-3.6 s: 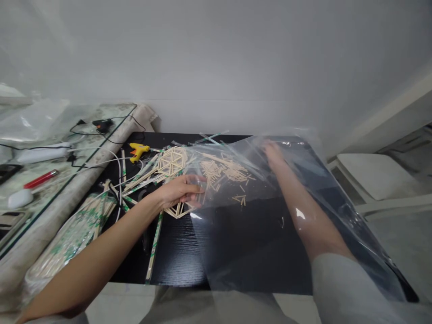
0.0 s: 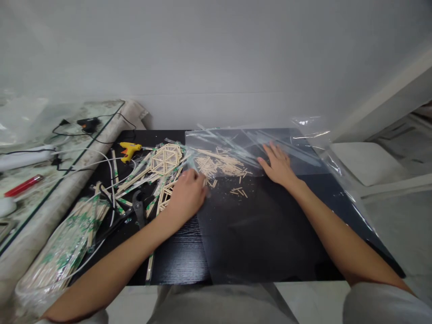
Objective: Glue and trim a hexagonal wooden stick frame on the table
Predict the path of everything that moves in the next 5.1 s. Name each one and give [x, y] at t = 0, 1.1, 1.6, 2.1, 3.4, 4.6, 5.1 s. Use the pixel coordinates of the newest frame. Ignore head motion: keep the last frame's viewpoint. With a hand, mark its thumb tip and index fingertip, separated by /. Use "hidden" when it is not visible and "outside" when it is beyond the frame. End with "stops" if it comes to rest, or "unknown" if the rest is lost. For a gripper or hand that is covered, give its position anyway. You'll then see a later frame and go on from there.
hexagonal wooden stick frame: [167, 195] [167, 195] [167, 195] [167, 195] [217, 221] [229, 227] [227, 228]
left hand: [205, 187]/[205, 180] [234, 233]/[232, 205] [229, 231]/[227, 205] [187, 209]/[182, 174] [221, 242]/[222, 202] [213, 249]/[213, 219] [217, 252]/[209, 248]
right hand: [260, 158]/[263, 145] [237, 180]/[236, 167] [229, 196]/[227, 179] [224, 195]/[223, 179] [226, 195]/[220, 185] [228, 199]/[221, 200] [228, 199]/[222, 200]

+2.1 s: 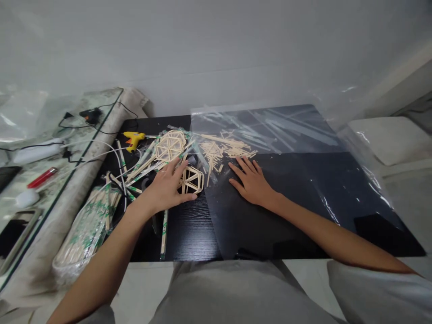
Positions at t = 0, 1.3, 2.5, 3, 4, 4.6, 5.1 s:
hexagonal wooden stick frame: [187, 182] [221, 205] [230, 212] stops
left hand: [195, 194]/[187, 161] [230, 225]/[229, 186] [221, 231]/[221, 204] [226, 234]/[217, 230] [209, 221]/[212, 209] stops
right hand: [230, 180]/[229, 164] [232, 180]/[226, 170] [235, 183]/[228, 185] [235, 184]/[228, 185] [232, 197]/[229, 195] stops

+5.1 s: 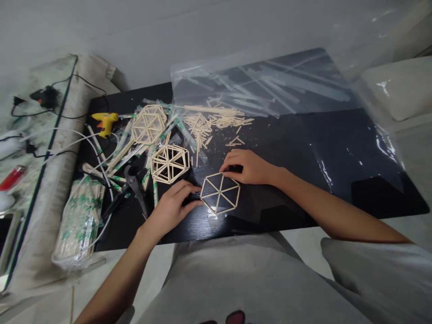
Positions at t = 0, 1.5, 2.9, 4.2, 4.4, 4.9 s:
left hand: [202, 203]/[203, 190] [205, 205]/[201, 199] stops

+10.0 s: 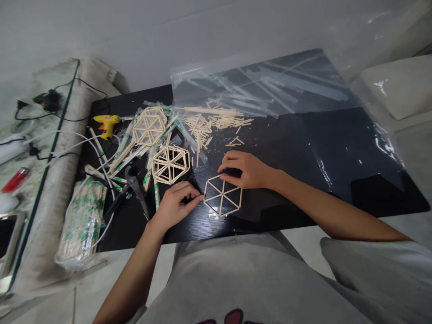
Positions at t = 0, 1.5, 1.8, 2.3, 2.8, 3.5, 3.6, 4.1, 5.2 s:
left hand: [202, 197]/[199, 199] [205, 199]/[207, 194] [204, 200]/[207, 195] [204, 200]/[207, 195] [205, 199]/[207, 194] [204, 199]/[207, 194] [204, 200]/[207, 194] [204, 200]/[207, 194] [208, 222]/[216, 214]
right hand: [222, 176]/[219, 174] [224, 156]/[230, 161] [225, 158]/[230, 162] [227, 160]/[230, 157] [227, 160]/[228, 160] [229, 158]/[228, 160] [229, 157]/[229, 158] [226, 166]/[228, 166] unknown

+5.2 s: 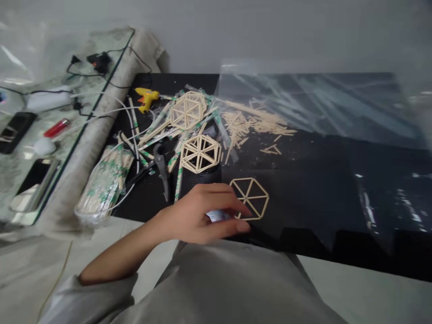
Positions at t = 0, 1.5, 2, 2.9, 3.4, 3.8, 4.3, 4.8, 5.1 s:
hexagonal wooden stick frame: [200, 153] [200, 153] [200, 153] [200, 153] [200, 153] [200, 153] [198, 154] [247, 139] [280, 146]
yellow hot glue gun: [146, 97] [146, 97] [146, 97] [146, 97] [145, 94] [134, 87] [131, 79] [160, 105] [183, 118]

